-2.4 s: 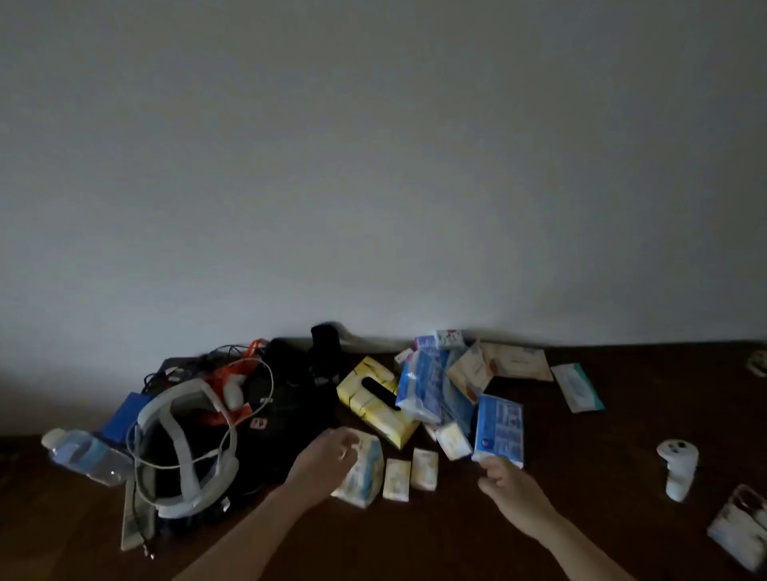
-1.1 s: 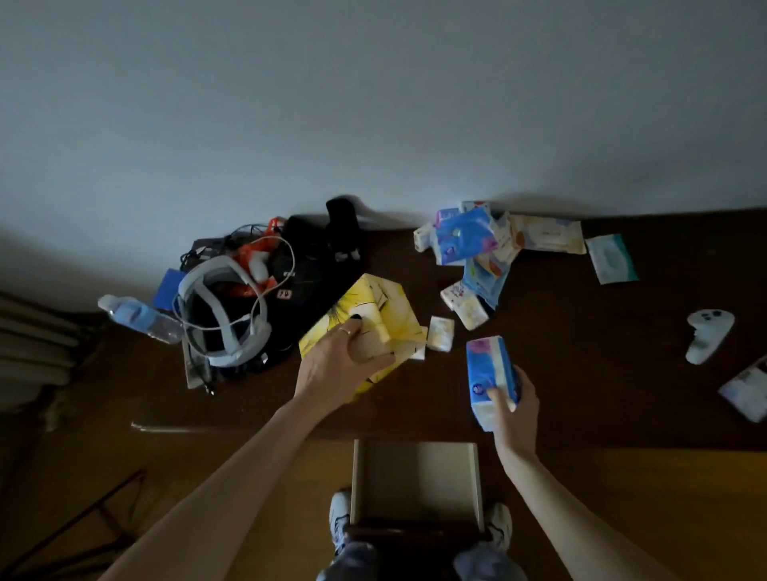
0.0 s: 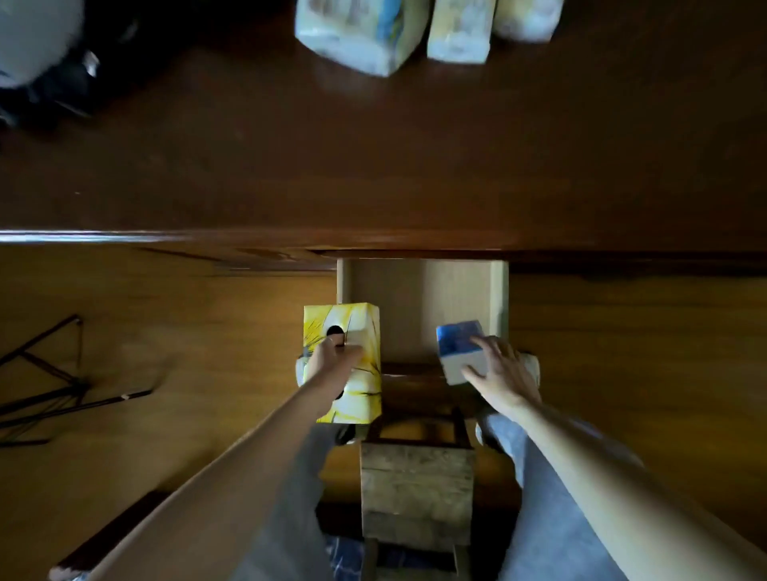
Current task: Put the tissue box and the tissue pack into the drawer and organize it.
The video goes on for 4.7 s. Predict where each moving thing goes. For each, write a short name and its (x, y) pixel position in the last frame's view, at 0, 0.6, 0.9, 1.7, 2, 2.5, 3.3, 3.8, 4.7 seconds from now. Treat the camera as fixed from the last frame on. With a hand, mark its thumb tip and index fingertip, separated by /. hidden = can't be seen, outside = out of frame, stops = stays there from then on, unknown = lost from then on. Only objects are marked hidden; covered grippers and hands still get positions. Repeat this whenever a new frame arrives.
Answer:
yellow floral tissue box: (343, 362) (397, 326) (395, 323) (394, 331) (380, 326) (389, 313) (386, 319) (381, 347) (383, 349)
blue tissue pack: (463, 351) (458, 328) (472, 335) (472, 335) (472, 335) (472, 335) (472, 335) (472, 335) (469, 355)
left hand: (357, 350)/(359, 350) (418, 315)/(406, 306) (410, 323)/(399, 316) (367, 334)/(358, 308) (359, 344)/(337, 331) (353, 338)/(332, 332) (328, 333)/(327, 332) (363, 342)/(338, 341) (361, 341)/(333, 322)
right hand: (461, 368)/(470, 340) (451, 322)/(448, 309) (437, 304)/(441, 295) (399, 315)/(415, 285) (382, 315)/(390, 283) (401, 299)/(420, 279) (402, 315)/(398, 291) (391, 343)/(381, 316) (449, 353)/(463, 328)

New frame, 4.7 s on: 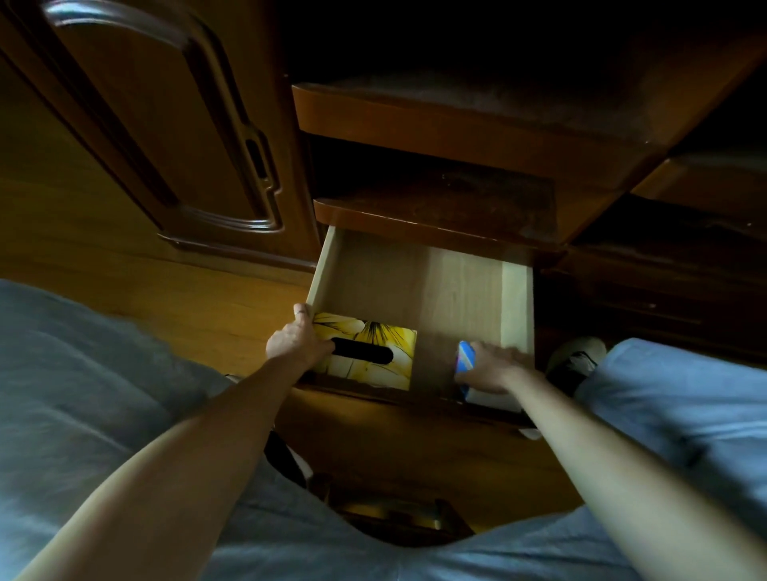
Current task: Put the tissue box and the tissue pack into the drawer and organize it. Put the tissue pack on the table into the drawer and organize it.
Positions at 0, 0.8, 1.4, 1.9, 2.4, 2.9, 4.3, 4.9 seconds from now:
blue tissue pack: (485, 374) (463, 331) (453, 316) (456, 366) (437, 365) (440, 363) hidden hidden
left hand: (332, 342)/(300, 310) (414, 315)/(396, 281) (431, 276)/(421, 277) (389, 354)/(393, 318) (393, 353)/(393, 318) (388, 352)/(391, 303) outside outside
right hand: (455, 375)/(472, 350) (497, 309)/(480, 327) (456, 312)/(463, 305) (452, 368)/(471, 341) (443, 364)/(446, 336) (431, 347)/(464, 305) outside outside

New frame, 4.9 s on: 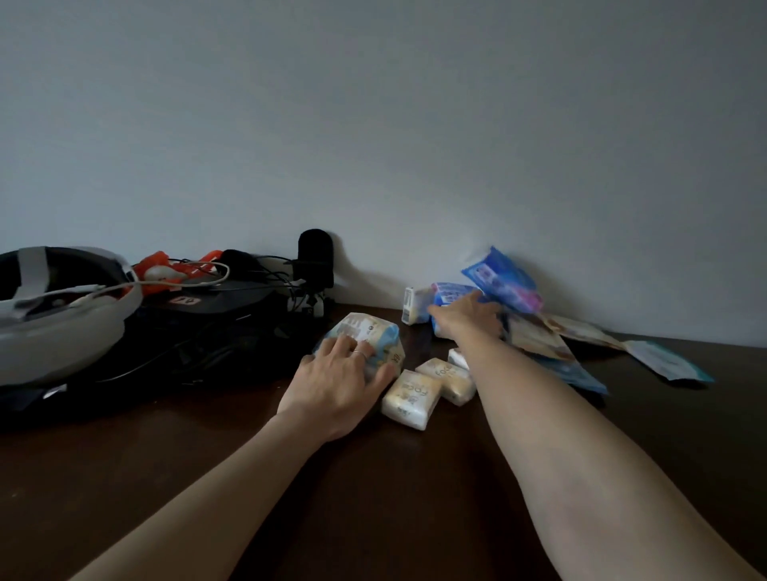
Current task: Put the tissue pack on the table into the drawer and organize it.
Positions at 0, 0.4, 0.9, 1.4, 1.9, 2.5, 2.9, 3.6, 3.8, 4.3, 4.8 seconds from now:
blue tissue pack: (457, 305) (443, 291) (531, 437) outside outside outside outside outside outside outside outside
pale yellow soft tissue pack: (364, 344) (365, 351) (385, 475) hidden outside outside outside outside outside outside outside
left hand: (394, 365)/(373, 347) (386, 380)/(362, 358) (339, 505)/(340, 531) outside outside outside outside outside outside outside outside
right hand: (428, 304)/(484, 293) (436, 294)/(484, 284) (573, 500)/(586, 428) unknown

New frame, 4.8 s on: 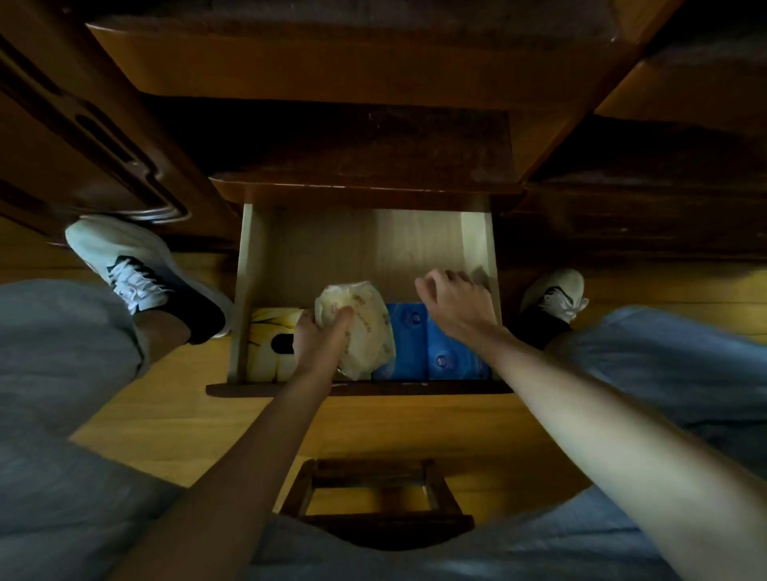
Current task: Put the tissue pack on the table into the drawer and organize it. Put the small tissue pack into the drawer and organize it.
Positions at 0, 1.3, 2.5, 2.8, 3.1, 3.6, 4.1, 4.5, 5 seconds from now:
pale yellow soft tissue pack: (356, 328) (345, 328) (365, 301) (324, 261) (299, 277) (299, 281) (287, 292) stops
left hand: (346, 303)/(332, 306) (331, 305)/(314, 309) (311, 286)/(310, 287) (232, 295)/(224, 286) (237, 309)/(235, 302) (238, 310)/(237, 303) (191, 68)/(200, 29) unknown
right hand: (421, 280)/(429, 283) (406, 308)/(427, 302) (389, 299)/(398, 289) (349, 263)/(361, 256) (315, 278)/(339, 244) (330, 297)/(329, 271) (380, 154)/(359, 130) unknown

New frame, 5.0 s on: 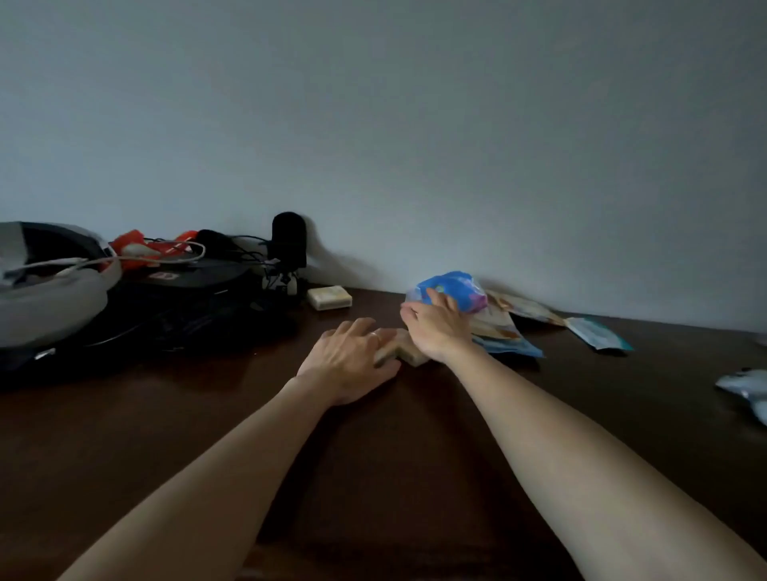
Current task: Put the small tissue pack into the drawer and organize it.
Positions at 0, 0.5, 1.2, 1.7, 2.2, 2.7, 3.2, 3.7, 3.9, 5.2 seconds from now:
crumpled blue tissue pack: (449, 292) (441, 290) (500, 339) (498, 343) (437, 528) outside outside outside outside outside
small cream pocket tissue pack: (383, 349) (376, 359) hidden hidden outside outside outside outside outside outside
small cream pocket tissue pack: (410, 349) (398, 345) (402, 378) (404, 375) (339, 537) outside outside outside outside outside
left hand: (398, 362)/(396, 326) (383, 363)/(377, 358) (379, 369)/(389, 320) (412, 378)/(399, 355) (366, 566)/(342, 541) outside outside outside outside outside
right hand: (406, 311)/(402, 311) (423, 311)/(421, 297) (510, 365)/(503, 335) (451, 394)/(464, 362) (488, 562)/(484, 504) outside outside outside outside outside

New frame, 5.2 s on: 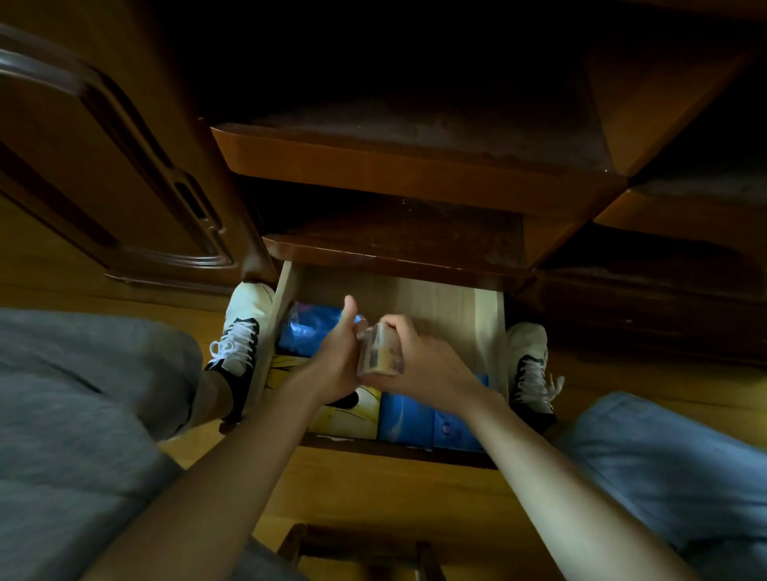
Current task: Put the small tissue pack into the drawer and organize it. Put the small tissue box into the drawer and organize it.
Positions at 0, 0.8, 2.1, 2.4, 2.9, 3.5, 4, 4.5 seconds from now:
small cream pocket tissue pack: (373, 350) (462, 359) (524, 405) hidden hidden hidden hidden hidden
small cream pocket tissue pack: (388, 350) (474, 360) (548, 410) hidden hidden hidden hidden hidden
left hand: (357, 298)/(387, 326) (385, 387)/(387, 355) outside outside outside outside outside outside
right hand: (357, 374)/(379, 322) (463, 353)/(452, 351) outside outside outside outside outside outside

